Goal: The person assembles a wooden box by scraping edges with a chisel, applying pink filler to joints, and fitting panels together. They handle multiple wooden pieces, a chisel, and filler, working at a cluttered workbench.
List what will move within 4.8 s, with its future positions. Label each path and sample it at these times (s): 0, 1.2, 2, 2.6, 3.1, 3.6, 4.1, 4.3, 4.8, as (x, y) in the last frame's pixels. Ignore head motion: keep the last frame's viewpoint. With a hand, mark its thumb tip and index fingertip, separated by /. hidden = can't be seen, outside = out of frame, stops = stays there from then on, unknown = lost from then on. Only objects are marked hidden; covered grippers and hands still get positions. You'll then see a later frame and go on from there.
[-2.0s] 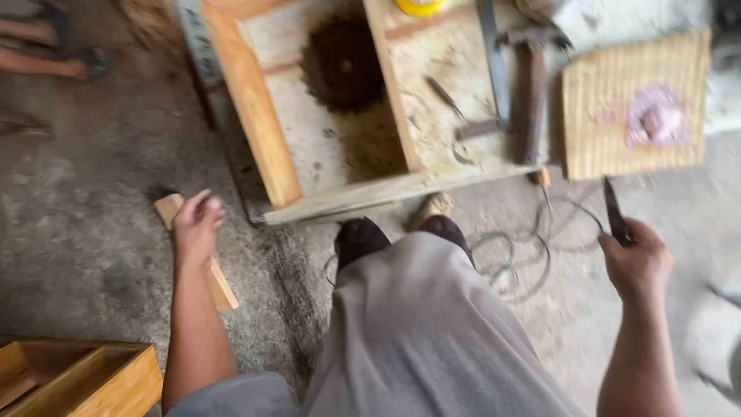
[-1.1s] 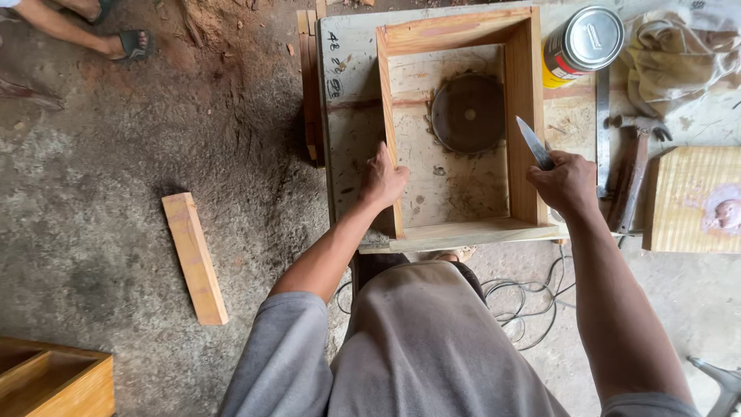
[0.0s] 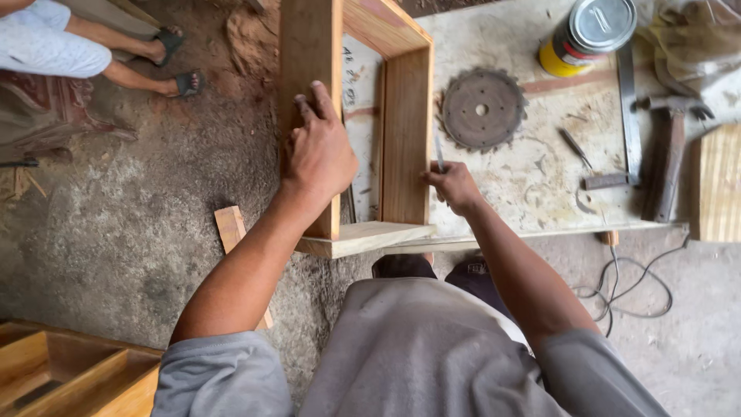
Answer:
wooden drawer frame: (359, 125) (339, 119) (355, 127) (367, 132) (365, 143) (378, 133) (377, 139) (373, 144) (374, 147)
metal putty knife: (440, 160) (489, 176) (731, 258) (615, 213) (451, 192) (421, 186) hidden hidden hidden
left hand: (340, 147)/(308, 87) (352, 151)/(324, 84) unknown
right hand: (422, 179)/(423, 182) (495, 192)/(494, 186) (736, 269)/(734, 256) (620, 233)/(619, 218) (468, 198)/(456, 190) (433, 187)/(419, 188) (426, 191)/(420, 190) (423, 189)/(412, 190) (423, 197)/(418, 199)

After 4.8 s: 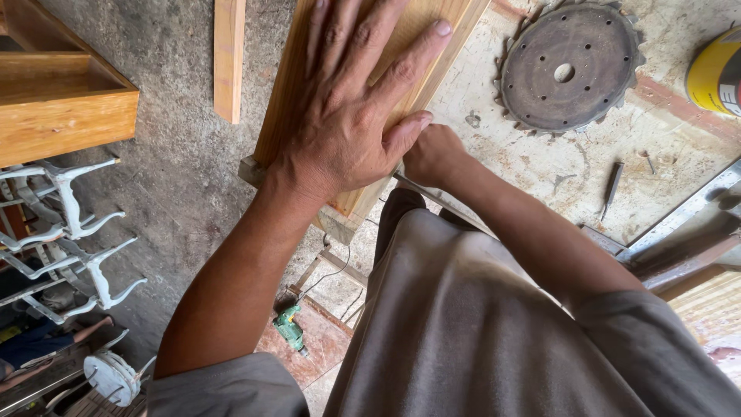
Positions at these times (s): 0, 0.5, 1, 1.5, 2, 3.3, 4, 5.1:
wooden drawer frame: (365, 70) (364, 70) (362, 74) (359, 79) (364, 84) (378, 69) (331, 28) (331, 28)
metal putty knife: hidden hidden hidden hidden hidden (509, 170) (416, 241) (527, 299)
left hand: (429, 116)/(443, 29) (429, 119)/(442, 30) (427, 114)/(443, 33) (428, 115)/(444, 36) (425, 120)/(442, 38) (353, 89)/(364, 8) (271, 141)/(282, 126) (268, 134)/(275, 129)
right hand: (407, 155)/(404, 151) (396, 153)/(392, 147) (383, 120)/(379, 96) (361, 92)/(351, 70) (370, 104)/(358, 72) (533, 175)/(517, 168) (420, 267)/(424, 239) (520, 330)/(541, 312)

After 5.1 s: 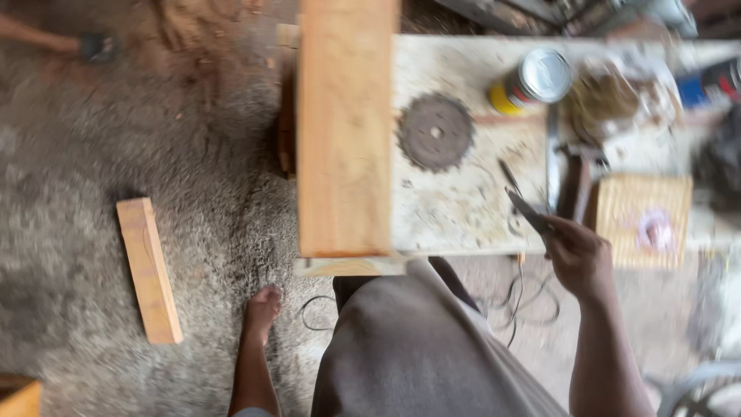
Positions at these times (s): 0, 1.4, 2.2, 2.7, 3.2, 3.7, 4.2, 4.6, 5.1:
wooden drawer frame: (347, 127) (230, 134) (348, 136) (321, 133) (320, 127) (313, 122) (227, 117) (191, 104) (248, 150)
metal putty knife: (533, 217) (485, 232) (499, 290) (497, 274) (524, 257) (542, 248) (529, 230) (490, 259) (492, 278)
left hand: (278, 291)/(277, 287) (156, 155)/(126, 107) (282, 163)/(259, 127) (268, 155)/(261, 133) (363, 164)/(336, 137) (357, 174)/(350, 157) (206, 147)/(208, 133) (135, 51)/(151, 75) (207, 103)/(195, 126)
right hand: (548, 234)/(546, 216) (496, 247)/(494, 235) (499, 312)/(503, 301) (501, 292)/(502, 282) (530, 274)/(529, 264) (550, 265)/(549, 258) (536, 245)/(535, 237) (496, 276)/(497, 267) (488, 298)/(492, 285)

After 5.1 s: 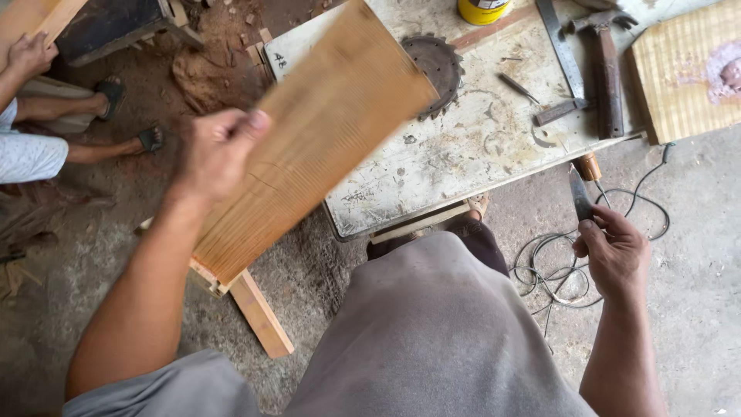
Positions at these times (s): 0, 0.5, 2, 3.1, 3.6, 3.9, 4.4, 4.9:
wooden drawer frame: (303, 148) (360, 175) (412, 181) (412, 183) (410, 183) (406, 183) (405, 182) (401, 179)
metal putty knife: (581, 200) (578, 207) (607, 155) (607, 153) (595, 187) (602, 185) (599, 183) (594, 192)
left hand: (261, 115)/(258, 143) (377, 157)/(343, 161) (446, 159)/(401, 162) (449, 153)/(407, 160) (447, 154)/(406, 159) (441, 157)/(403, 163) (442, 159)/(402, 166) (439, 156)/(397, 165)
right hand: (584, 222)/(585, 209) (585, 219)/(583, 210) (618, 167)/(616, 152) (642, 165)/(627, 161) (619, 197)/(610, 188) (628, 188)/(618, 183) (632, 181)/(620, 179) (624, 194)/(609, 190)

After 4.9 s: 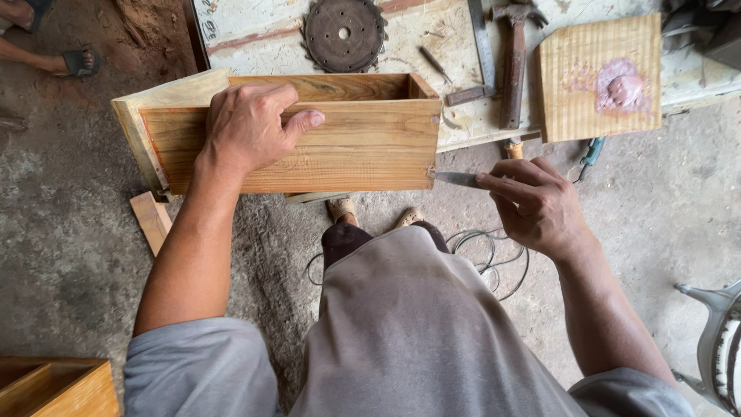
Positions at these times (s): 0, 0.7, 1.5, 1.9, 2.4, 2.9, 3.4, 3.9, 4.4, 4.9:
wooden drawer frame: (284, 137) (292, 139) (286, 132) (277, 130) (277, 132) (277, 130) (278, 131) (280, 130) (284, 119) (279, 119)
metal putty knife: (467, 180) (640, 130) (481, 170) (468, 165) (451, 169) (458, 165) (483, 164) (446, 180) (465, 174) (482, 171)
left hand: (321, 118)/(282, 122) (309, 135)/(285, 124) (315, 105)/(287, 100) (312, 103)/(283, 96) (313, 104)/(284, 98) (314, 104)/(284, 97) (313, 101)/(281, 99) (307, 101)/(277, 99) stops
right hand: (493, 186)/(478, 179) (645, 142)/(639, 132) (495, 185)/(488, 176) (487, 172)/(480, 165) (488, 177)/(473, 171) (488, 172)/(477, 162) (488, 175)/(479, 172) (448, 196)/(440, 189) (457, 193)/(448, 182) (476, 186)/(466, 177)

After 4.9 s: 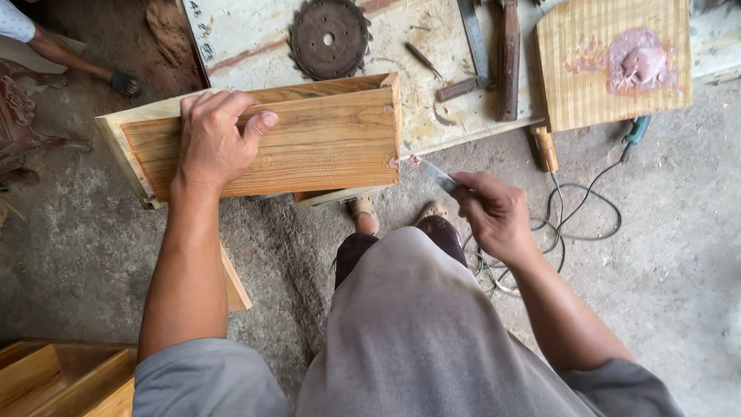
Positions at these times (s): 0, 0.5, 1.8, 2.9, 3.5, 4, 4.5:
wooden drawer frame: (257, 139) (253, 148) (290, 165) (290, 172) (271, 215) (287, 194) (312, 162)
metal putty knife: (445, 182) (420, 186) (587, 158) (532, 113) stops
left hand: (278, 117)/(255, 113) (281, 116)/(258, 114) (292, 145)/(278, 150) (249, 182)/(272, 139) (225, 155)/(239, 123) (225, 153)/(241, 133) (225, 160)/(234, 131)
right hand: (460, 192)/(449, 184) (457, 191)/(440, 178) (575, 134)/(581, 133) (304, 237)/(335, 212) (291, 284)/(299, 271) (310, 275)/(316, 249) (376, 218)/(376, 194)

